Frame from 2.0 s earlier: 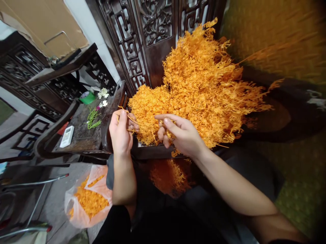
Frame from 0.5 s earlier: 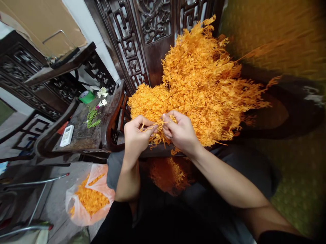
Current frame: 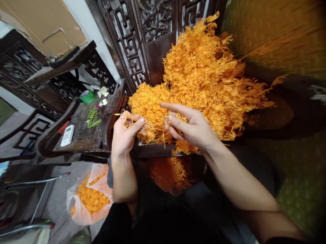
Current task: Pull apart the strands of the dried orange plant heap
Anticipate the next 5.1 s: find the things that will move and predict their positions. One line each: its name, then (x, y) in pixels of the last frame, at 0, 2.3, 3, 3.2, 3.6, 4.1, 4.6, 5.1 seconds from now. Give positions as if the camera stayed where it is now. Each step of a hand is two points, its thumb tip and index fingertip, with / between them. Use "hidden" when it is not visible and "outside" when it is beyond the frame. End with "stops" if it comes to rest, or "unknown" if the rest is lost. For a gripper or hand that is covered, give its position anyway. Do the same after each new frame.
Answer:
thin orange plant sprig: (143, 126) (85, 154) hidden hidden hidden hidden hidden hidden
branched orange sprig with florets: hidden hidden hidden hidden (235, 74) (301, 94) hidden (172, 152)
left hand: (146, 119)/(135, 122) (61, 132)/(74, 137) (168, 178)/(166, 170) (173, 162)/(169, 158) (228, 91)/(212, 70) (238, 87)/(212, 68) (260, 83)/(224, 63) (171, 134)/(170, 142)
right hand: (169, 116)/(164, 114) (155, 76)/(145, 70) (187, 88)/(194, 73) (214, 80)/(219, 69) (242, 70)/(243, 71) outside/(314, 113) unknown

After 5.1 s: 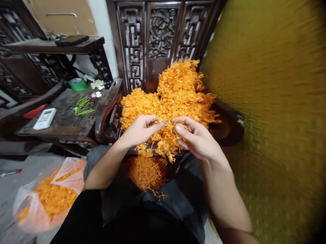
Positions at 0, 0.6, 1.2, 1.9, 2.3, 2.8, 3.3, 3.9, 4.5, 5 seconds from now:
branched orange sprig with florets: (164, 138) (124, 138) (92, 161) (95, 201) (65, 225) (111, 167) (127, 149) (114, 150) (105, 147) (106, 136)
left hand: (165, 124)/(162, 131) (123, 129)/(122, 142) (84, 137)/(84, 151) (104, 158)/(99, 171) (37, 167)/(39, 187) (109, 130)/(111, 141) (124, 141)/(127, 137) (116, 129)/(118, 140) (96, 119)/(99, 131) (100, 116)/(106, 125)
right hand: (175, 127)/(171, 123) (148, 107)/(146, 106) (137, 108)/(141, 113) (99, 162)/(119, 171) (131, 240)/(152, 243) (146, 90)/(148, 99) (139, 84)/(132, 85) (135, 94)/(130, 96) (126, 135)/(128, 141) (142, 88)/(140, 84)

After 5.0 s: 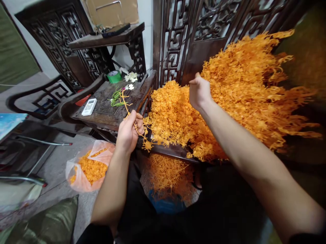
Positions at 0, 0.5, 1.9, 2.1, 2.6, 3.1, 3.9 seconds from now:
branched orange sprig with florets: (140, 130) (147, 149) (139, 137) (138, 140) (147, 139) (154, 129) (149, 138)
left hand: (136, 108)/(140, 118) (130, 105)/(130, 126) (140, 129)/(122, 129) (132, 129)/(115, 130) (144, 152)/(134, 142) (159, 145)/(160, 126) (156, 126)/(154, 127)
right hand: (183, 78)/(180, 72) (148, 122)/(152, 130) (183, 83)/(176, 94) (187, 89)/(184, 90) (156, 114)/(159, 116) (164, 112)/(161, 116) (162, 107)/(160, 108)

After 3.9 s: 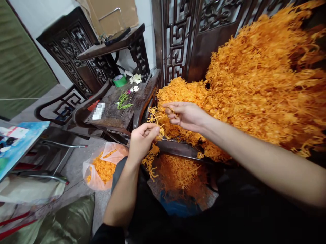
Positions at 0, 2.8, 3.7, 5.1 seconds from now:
branched orange sprig with florets: (154, 139) (112, 146) (160, 131) (150, 135)
left hand: (160, 126)/(159, 127) (110, 132)/(112, 136) (165, 113)/(166, 120) (145, 115)/(149, 118)
right hand: (166, 106)/(163, 107) (151, 180)/(152, 181) (173, 100)/(169, 111) (162, 146)/(154, 132)

